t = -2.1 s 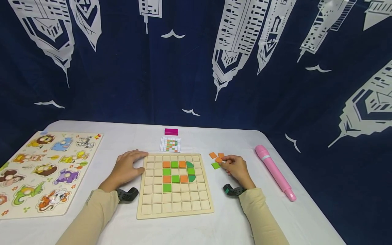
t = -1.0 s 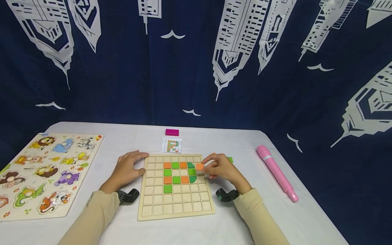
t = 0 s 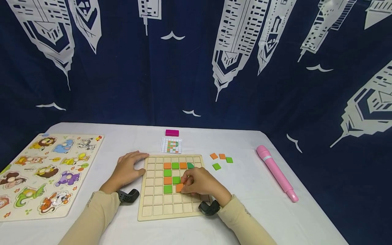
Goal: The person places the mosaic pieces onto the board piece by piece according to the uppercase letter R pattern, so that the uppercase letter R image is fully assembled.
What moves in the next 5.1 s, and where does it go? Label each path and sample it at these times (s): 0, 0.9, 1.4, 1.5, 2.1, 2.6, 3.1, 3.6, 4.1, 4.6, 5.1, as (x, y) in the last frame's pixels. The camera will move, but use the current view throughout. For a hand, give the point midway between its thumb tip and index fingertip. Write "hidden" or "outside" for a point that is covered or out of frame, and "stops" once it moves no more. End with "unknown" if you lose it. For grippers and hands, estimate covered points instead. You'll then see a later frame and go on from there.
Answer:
orange square mosaic tile: (222, 156) (222, 156) (222, 156) (222, 156) (222, 156) (222, 156) (221, 156) (220, 155) (209, 159) (192, 173) (179, 188)
right hand: (187, 189) (185, 187) (209, 161) (215, 157) (231, 152) (228, 156) (228, 158) (227, 156) (215, 161) (200, 175) (186, 190)

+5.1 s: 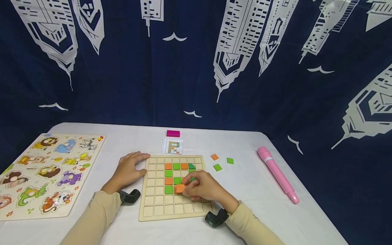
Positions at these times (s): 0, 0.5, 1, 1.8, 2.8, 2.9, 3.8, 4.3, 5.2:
orange square mosaic tile: (180, 189) (172, 198) (169, 199) stops
green square mosaic tile: (217, 167) (217, 167) (217, 167) (217, 167) (217, 167) (217, 167) (216, 167) (209, 170) (180, 199)
right hand: (187, 190) (180, 199) (176, 201) (178, 195) (225, 163) (226, 163) (223, 169) (217, 172) (187, 201)

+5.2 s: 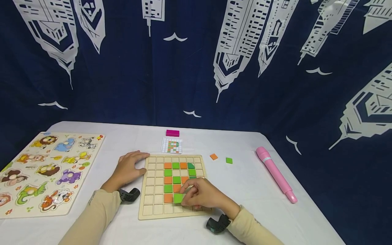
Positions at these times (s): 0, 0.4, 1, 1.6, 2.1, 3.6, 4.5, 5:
green square mosaic tile: (179, 198) (172, 206) (168, 208) stops
orange square mosaic tile: (214, 157) (214, 157) (214, 157) (214, 157) hidden (213, 157) (211, 165) (203, 184)
right hand: (186, 200) (180, 208) (177, 210) (179, 198) (208, 162) (219, 158) (218, 168) (210, 186)

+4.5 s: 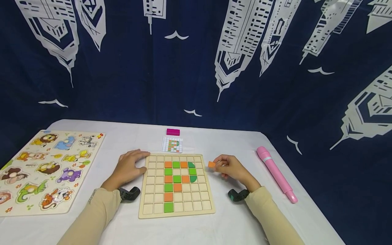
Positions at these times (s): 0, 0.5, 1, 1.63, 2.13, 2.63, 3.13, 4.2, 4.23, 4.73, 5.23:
orange square mosaic tile: (211, 165) (204, 183) (201, 199) (197, 205) stops
green square mosaic tile: (230, 159) (230, 159) (230, 159) (230, 159) (230, 159) (230, 159) (230, 159) (229, 160) (229, 159) (217, 162) (200, 175)
right hand: (218, 167) (211, 186) (208, 202) (204, 207) (205, 198) (219, 167) (234, 154) (235, 160) (235, 160) (223, 164) (207, 178)

